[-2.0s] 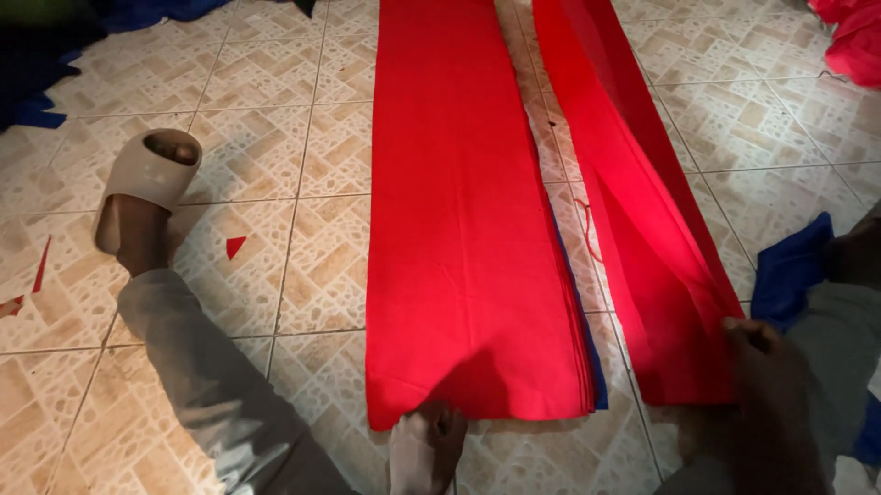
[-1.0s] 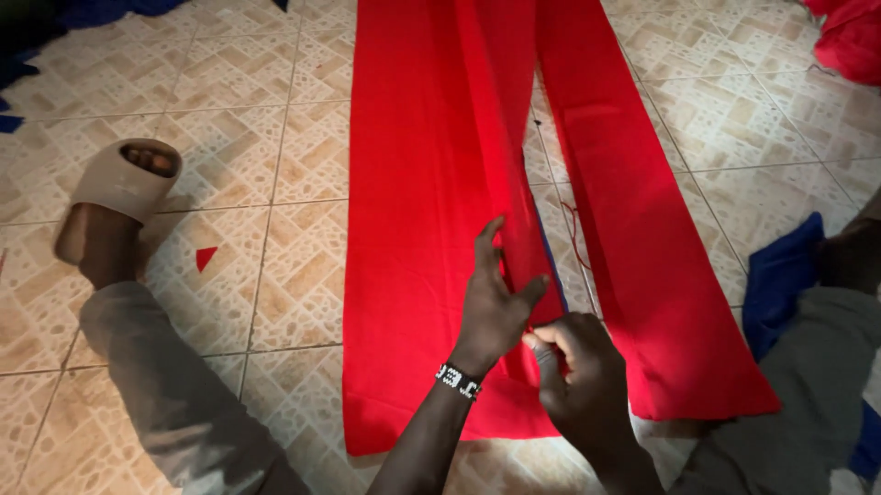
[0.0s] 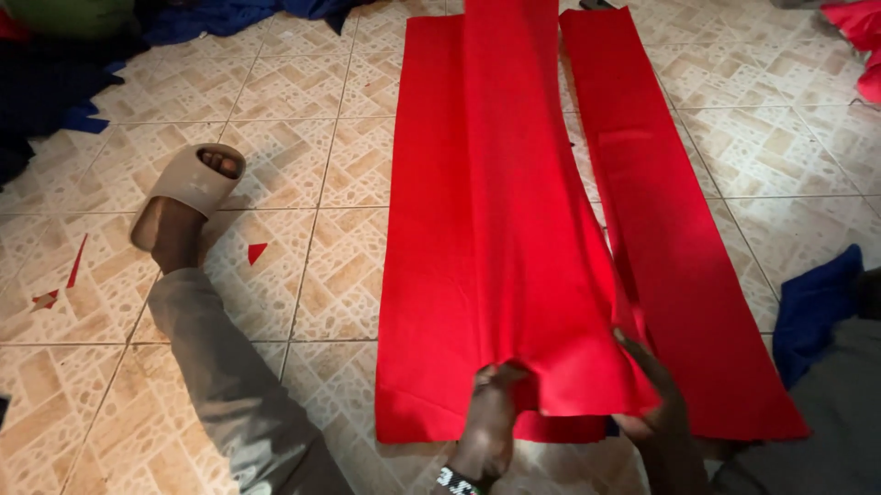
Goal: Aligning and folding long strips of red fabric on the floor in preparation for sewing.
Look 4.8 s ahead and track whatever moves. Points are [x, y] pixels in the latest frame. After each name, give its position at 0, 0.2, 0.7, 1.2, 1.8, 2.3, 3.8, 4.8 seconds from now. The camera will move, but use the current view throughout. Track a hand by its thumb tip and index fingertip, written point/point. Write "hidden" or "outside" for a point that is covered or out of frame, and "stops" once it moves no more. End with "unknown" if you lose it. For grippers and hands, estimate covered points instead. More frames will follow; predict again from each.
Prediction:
long red fabric strip: [530, 193] [520, 196] [475, 194] [476, 194] [476, 195] [476, 200] stops
left hand: [521, 381]/[528, 379] [444, 390]/[460, 397] [385, 397]/[403, 394] [386, 402]/[390, 406] [384, 405]/[388, 409] [384, 404]/[388, 409] [387, 410]/[387, 414] [372, 417]/[365, 420]
right hand: [629, 345]/[607, 337] [633, 351]/[605, 340] [617, 422]/[600, 369] [598, 382]/[597, 377] [598, 381]/[595, 382] [597, 382]/[593, 382] [579, 389]/[589, 393] [576, 423]/[600, 391]

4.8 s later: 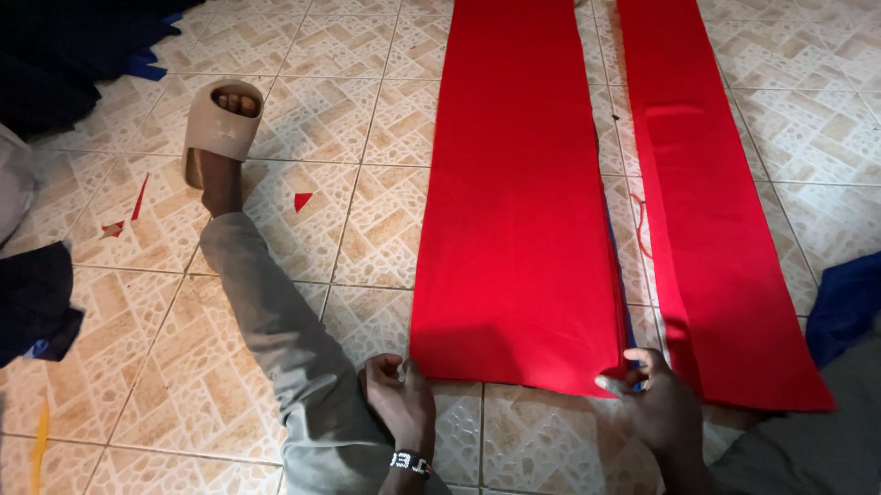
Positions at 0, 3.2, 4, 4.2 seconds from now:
long red fabric strip: [515, 172] [559, 168] stops
long red fabric strip: [695, 179] [734, 169] [680, 154] [635, 145]
right hand: [604, 385]/[630, 358] [767, 374]/[784, 362] [722, 355]/[741, 335] [676, 349]/[686, 335]

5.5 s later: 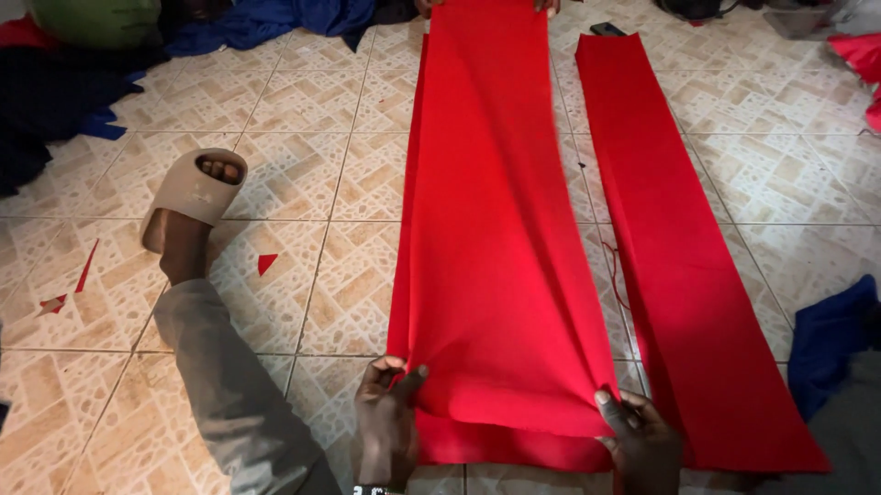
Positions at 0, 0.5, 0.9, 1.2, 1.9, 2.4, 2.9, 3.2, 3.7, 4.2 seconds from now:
long red fabric strip: [493, 199] [483, 212] [477, 218] [482, 226] [485, 229] [486, 228] [488, 226] [487, 226] [484, 228] [509, 222]
left hand: [419, 375]/[401, 366] [398, 404]/[384, 384] [401, 411]/[391, 394] [395, 420]/[390, 407] [396, 430]/[392, 413] [396, 425]/[392, 411] [393, 422]/[391, 409] [391, 423]/[389, 410] [390, 426]/[384, 411] [389, 428]/[380, 414]
right hand: [606, 410]/[612, 398] [603, 406]/[603, 402] [601, 408]/[599, 400] [607, 410]/[604, 405] [605, 412]/[603, 414] [608, 421]/[605, 421] [606, 424]/[603, 421] [603, 427]/[602, 424] [602, 429]/[607, 420] [638, 416]/[643, 401]

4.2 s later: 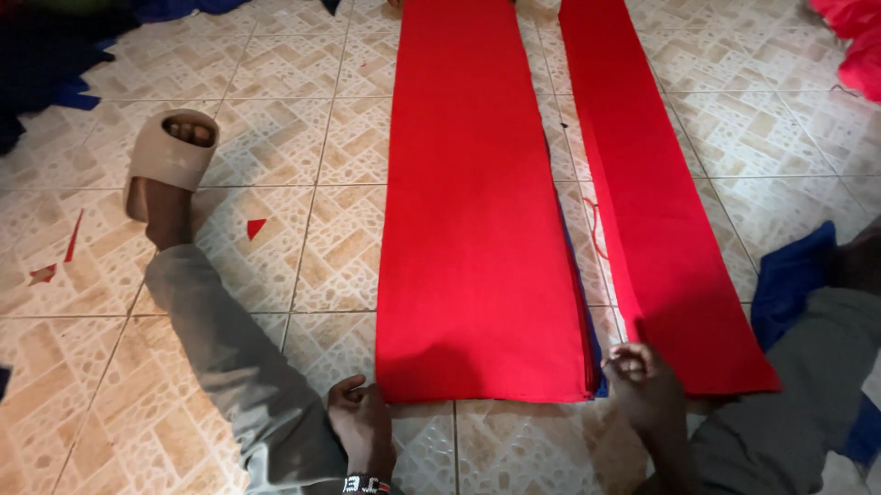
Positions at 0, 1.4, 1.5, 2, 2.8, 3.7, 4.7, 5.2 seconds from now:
long red fabric strip: [640, 179] [646, 171] [648, 171] [530, 164] [523, 158] [461, 166] [465, 172] [458, 172]
left hand: [373, 391]/[364, 379] [401, 373]/[391, 364] [405, 373]/[396, 362] [558, 345]/[571, 342] [538, 294]/[557, 294] [409, 295]/[423, 302] [375, 352]/[383, 354] [375, 357]/[375, 361]
right hand: [610, 368]/[615, 354] [721, 342]/[733, 352] [717, 342]/[728, 352] [562, 359]/[568, 353] [533, 340]/[510, 332] [596, 301]/[589, 285] [603, 354]/[602, 350] [601, 357]/[599, 360]

